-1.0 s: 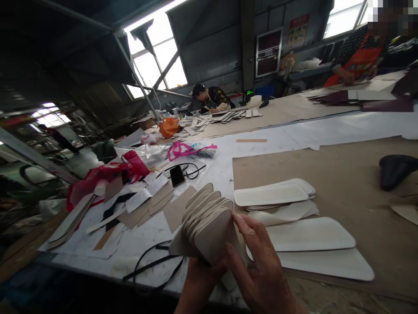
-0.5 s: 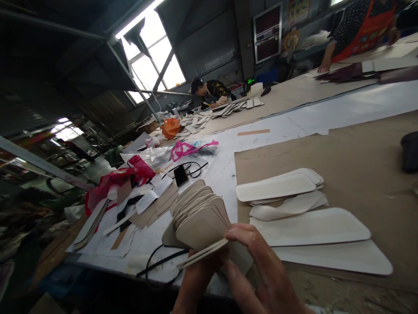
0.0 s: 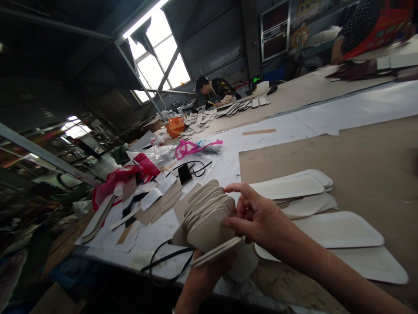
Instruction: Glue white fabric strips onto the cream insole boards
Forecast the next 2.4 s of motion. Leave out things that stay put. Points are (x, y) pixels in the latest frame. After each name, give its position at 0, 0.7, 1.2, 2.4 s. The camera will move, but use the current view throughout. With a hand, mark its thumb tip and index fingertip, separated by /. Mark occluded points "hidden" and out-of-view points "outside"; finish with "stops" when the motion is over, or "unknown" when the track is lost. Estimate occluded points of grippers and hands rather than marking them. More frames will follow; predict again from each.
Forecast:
stack of cream insole boards: (212, 227) (217, 222) (216, 228) (225, 225)
left hand: (233, 248)/(228, 239) (233, 253)/(230, 238) (230, 249)/(221, 231) (239, 254)/(215, 231)
right hand: (226, 222)/(223, 193) (211, 212)/(226, 190) (274, 179)/(279, 202) (246, 235)/(226, 221)

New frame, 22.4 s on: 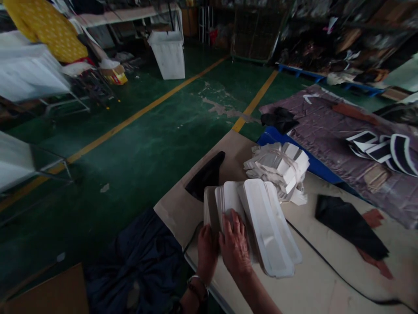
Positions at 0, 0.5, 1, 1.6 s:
stack of cream insole boards: (251, 225) (246, 222) (249, 225) (243, 224)

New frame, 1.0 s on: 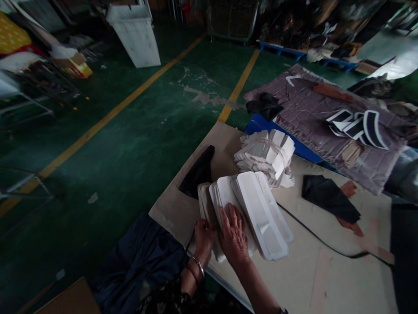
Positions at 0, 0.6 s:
left hand: (212, 219)/(211, 226) (203, 229)/(197, 234)

